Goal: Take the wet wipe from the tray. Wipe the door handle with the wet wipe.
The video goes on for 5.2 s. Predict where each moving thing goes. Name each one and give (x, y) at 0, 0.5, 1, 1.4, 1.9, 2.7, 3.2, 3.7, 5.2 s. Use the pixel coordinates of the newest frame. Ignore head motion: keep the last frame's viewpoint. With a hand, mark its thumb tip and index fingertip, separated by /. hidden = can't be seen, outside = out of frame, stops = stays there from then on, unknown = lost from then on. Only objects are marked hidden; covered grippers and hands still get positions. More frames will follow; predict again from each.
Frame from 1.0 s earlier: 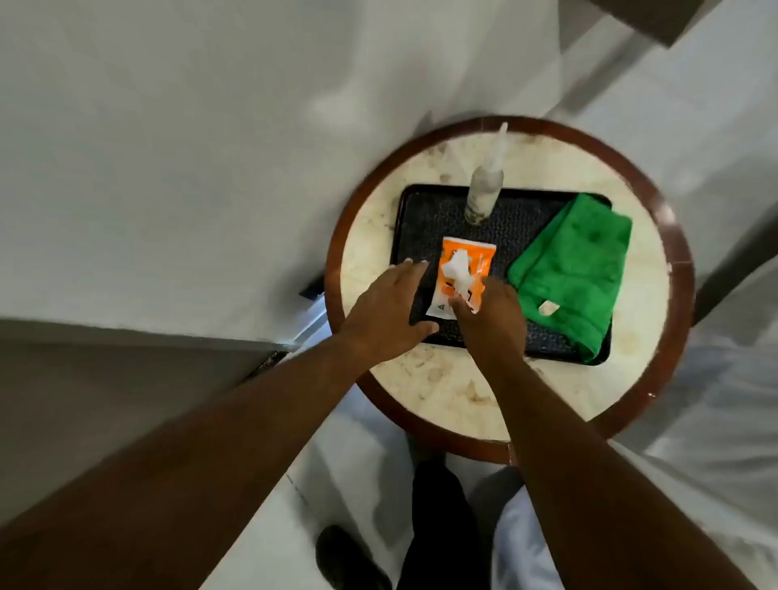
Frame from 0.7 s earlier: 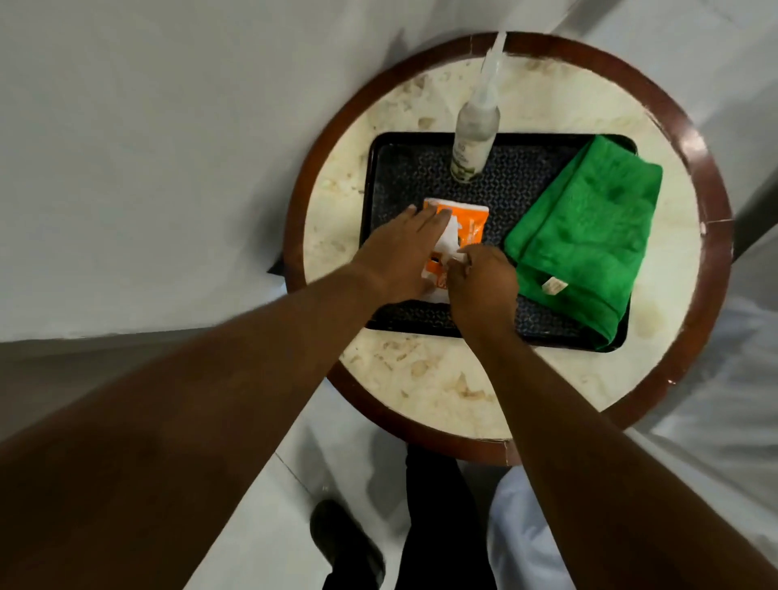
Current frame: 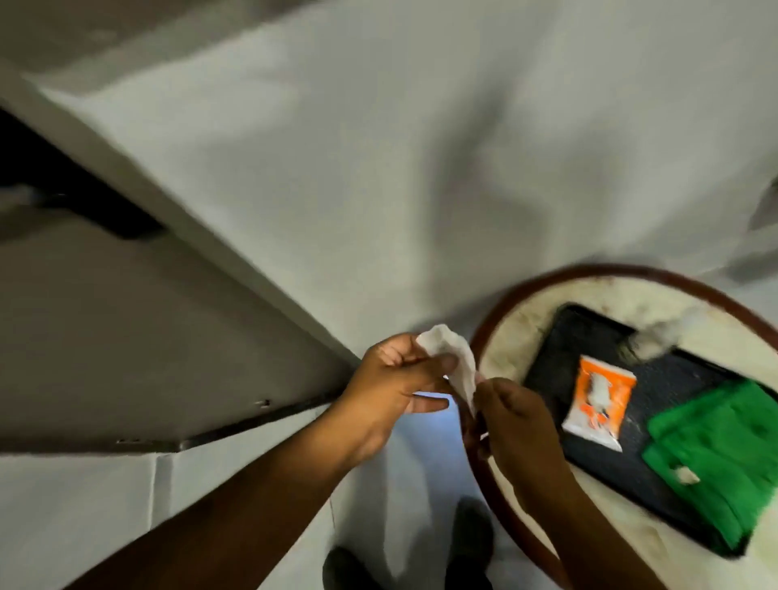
white wet wipe: (455, 359) (13, 424) outside outside outside outside (33, 160) (73, 181) outside
left hand: (451, 363)/(457, 355) outside outside outside outside outside outside outside outside
right hand: (476, 376)/(465, 409) (18, 357)/(16, 375) outside outside outside outside (70, 244)/outside (149, 226)/(22, 205) outside

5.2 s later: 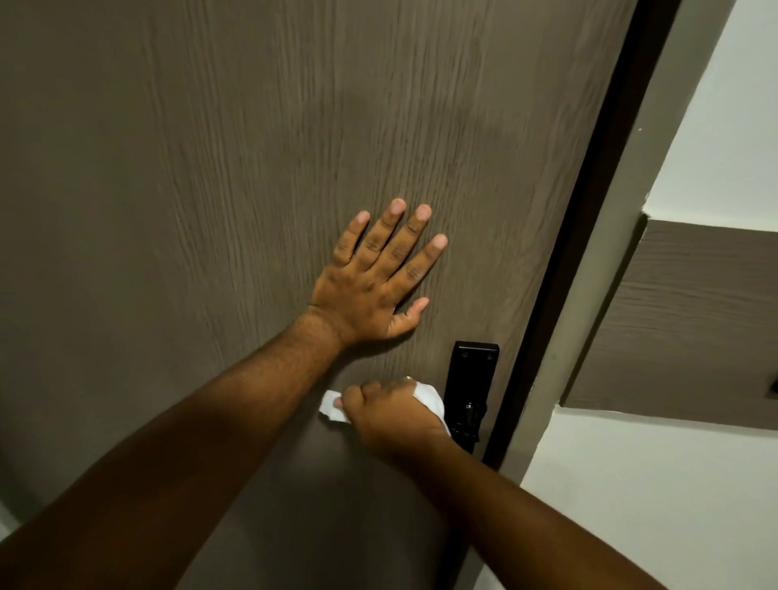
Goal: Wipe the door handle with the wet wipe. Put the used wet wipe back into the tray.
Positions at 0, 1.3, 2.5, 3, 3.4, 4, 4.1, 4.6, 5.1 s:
white wet wipe: (407, 399) (389, 407) (419, 410) (387, 413) (440, 521) outside outside outside outside
left hand: (425, 291)/(433, 228) (418, 295)/(430, 233) (415, 302)/(428, 243) (377, 406)/(387, 408) (423, 463)/(435, 495) outside outside outside outside
right hand: (350, 415)/(366, 402) (367, 414)/(349, 383) (451, 438)/(404, 385) (399, 401)/(416, 348) (468, 471)/(459, 452) outside outside outside outside

